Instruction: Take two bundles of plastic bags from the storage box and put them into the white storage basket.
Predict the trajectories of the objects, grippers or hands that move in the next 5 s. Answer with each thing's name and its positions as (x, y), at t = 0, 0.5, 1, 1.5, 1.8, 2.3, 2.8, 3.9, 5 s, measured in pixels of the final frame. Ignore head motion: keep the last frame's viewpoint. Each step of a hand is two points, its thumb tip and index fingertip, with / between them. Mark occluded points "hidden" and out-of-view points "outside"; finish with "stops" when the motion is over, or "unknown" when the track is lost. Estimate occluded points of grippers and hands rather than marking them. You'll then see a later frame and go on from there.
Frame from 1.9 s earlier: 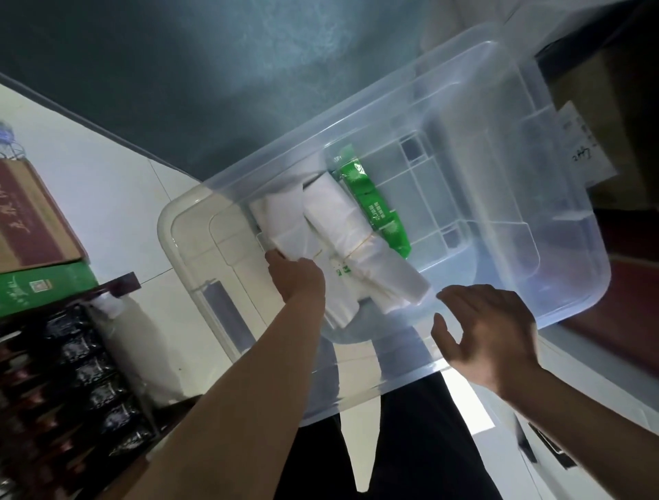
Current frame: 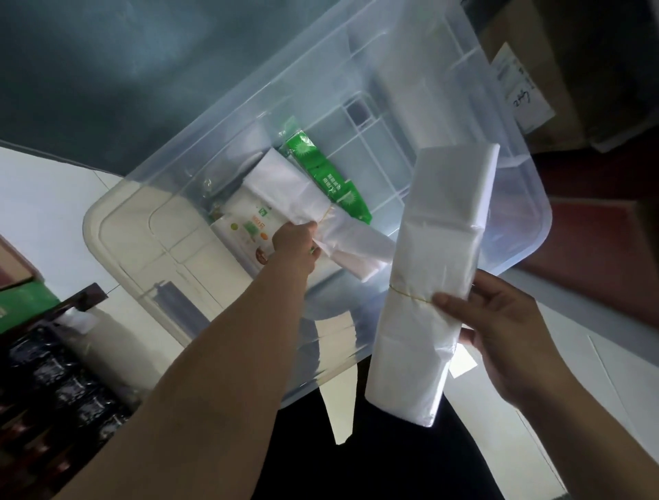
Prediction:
bundle of white plastic bags: (427, 283) (464, 322) outside hidden hidden hidden outside outside outside
bundle of white plastic bags: (319, 214) (282, 259) (211, 445) outside outside outside outside outside outside
left hand: (316, 224)/(310, 226) (280, 281)/(269, 264) (157, 499)/(177, 422) outside outside outside outside outside outside
right hand: (437, 300)/(434, 271) (467, 342)/(472, 299) outside unknown

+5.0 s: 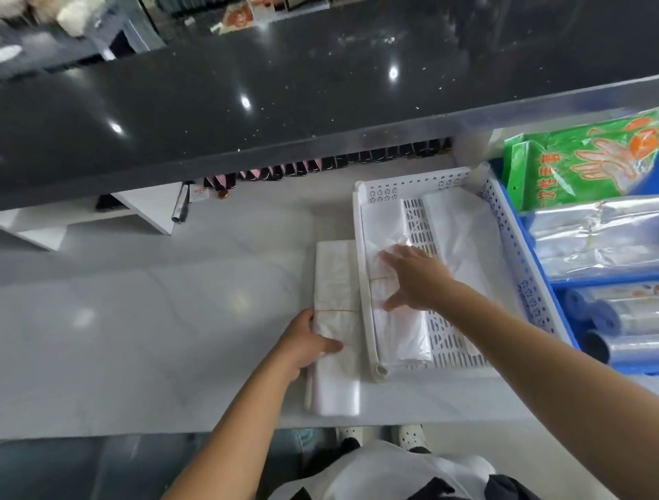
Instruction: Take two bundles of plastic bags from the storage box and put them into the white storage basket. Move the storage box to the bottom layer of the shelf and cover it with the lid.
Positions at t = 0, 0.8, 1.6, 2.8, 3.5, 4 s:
bundle of white plastic bags: (393, 283) (410, 241) hidden hidden hidden hidden
bundle of white plastic bags: (336, 323) (367, 293) (416, 276) (393, 278) (400, 276) (400, 276)
left hand: (346, 346)/(327, 317) (363, 350)/(349, 295) (374, 353)/(376, 314) (372, 352)/(371, 312) outside outside
right hand: (380, 308)/(381, 255) (405, 299)/(382, 265) (433, 287)/(429, 251) (378, 299)/(380, 255) outside outside

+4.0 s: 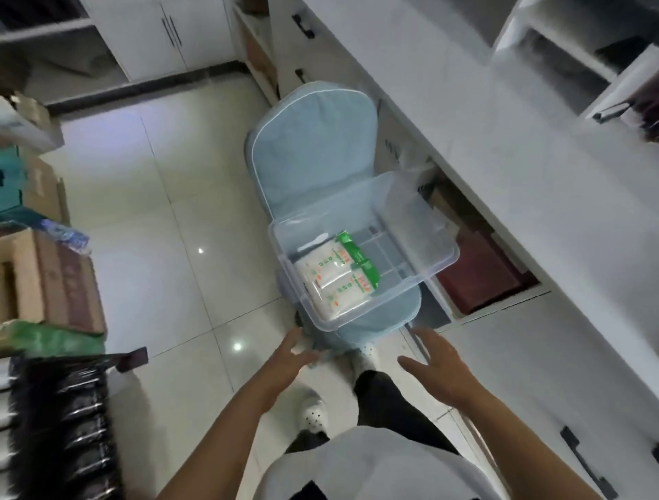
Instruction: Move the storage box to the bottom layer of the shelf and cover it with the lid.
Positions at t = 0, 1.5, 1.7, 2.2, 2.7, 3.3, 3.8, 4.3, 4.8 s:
clear plastic storage box: (360, 253) (324, 299) (320, 305) (335, 301) (412, 439) outside outside outside outside
left hand: (321, 350)/(305, 326) (253, 301)/(248, 302) (245, 296)/(240, 299) (239, 270)/(240, 273) (362, 328)/(351, 324) outside outside outside outside
right hand: (396, 355)/(410, 325) (376, 199)/(378, 221) (388, 206)/(386, 232) (454, 261)/(435, 277) outside outside unknown

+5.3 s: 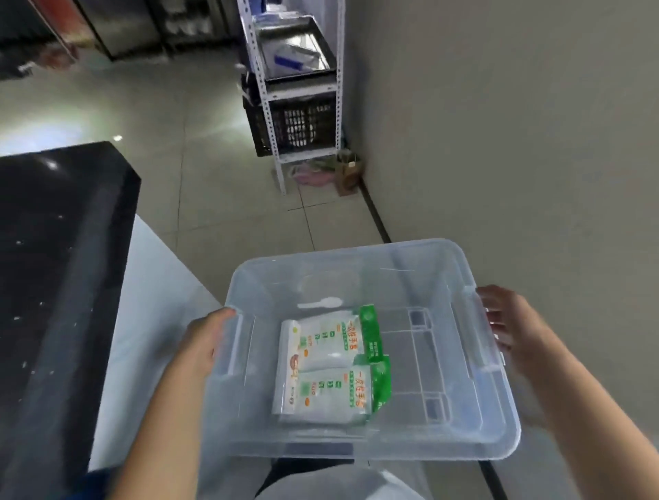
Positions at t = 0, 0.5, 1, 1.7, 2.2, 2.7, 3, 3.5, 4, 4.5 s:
clear plastic storage box: (358, 353) (303, 144) (206, 69) (113, 12) outside (190, 15) (205, 48) (219, 88) (216, 95) (214, 95)
left hand: (240, 313)/(232, 325) (237, 155)/(239, 173) (141, 114)/(145, 115) (74, 40)/(76, 44) outside (192, 26)/(190, 25) (216, 55)/(214, 56) (235, 91)/(234, 92) (238, 94)/(237, 95) (253, 90)/(257, 90)
right hand: (478, 294)/(470, 304) (397, 128)/(395, 134) (273, 63)/(276, 69) (168, 3)/(183, 18) (204, 10)/(213, 26) (216, 46)/(213, 54) (216, 79)/(213, 81) (231, 122)/(227, 122) (236, 129)/(233, 130) (240, 128)/(236, 130)

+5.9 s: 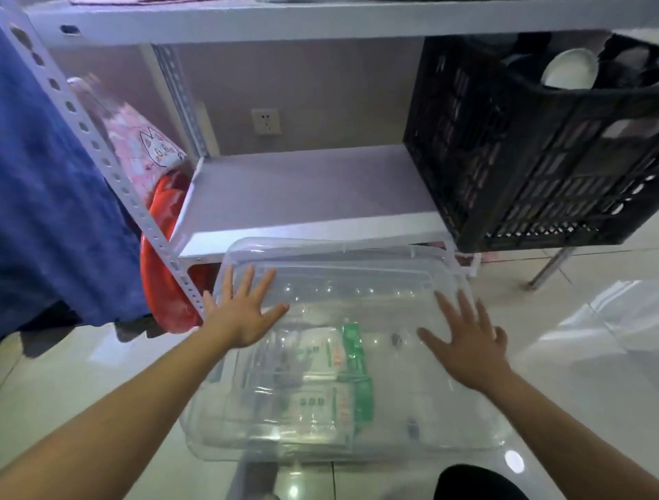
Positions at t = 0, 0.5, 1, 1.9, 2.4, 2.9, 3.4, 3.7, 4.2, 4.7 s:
clear plastic storage box: (350, 371) (350, 371) (350, 371) (350, 371) (350, 371) (350, 371) (355, 398) (367, 271) (339, 199) (325, 167)
clear plastic box lid: (348, 345) (348, 357) (359, 354) (330, 353) (328, 353) (346, 348) (349, 338) (356, 225) (333, 148) (320, 105)
left hand: (288, 303)/(271, 268) (257, 320)/(235, 289) (228, 346)/(219, 335) (368, 372)/(364, 336) (368, 372)/(362, 336) (196, 386)/(158, 356) (183, 439)/(195, 413) (88, 358)/(128, 318) (204, 271)/(147, 187) (216, 142)/(207, 117)
right hand: (420, 328)/(439, 292) (408, 351)/(418, 316) (380, 377)/(379, 338) (454, 326)/(495, 311) (457, 330)/(475, 327) (480, 424)/(478, 413) (513, 366)/(505, 343) (623, 282)/(577, 223) (449, 252)/(451, 196) (407, 153)/(429, 93)

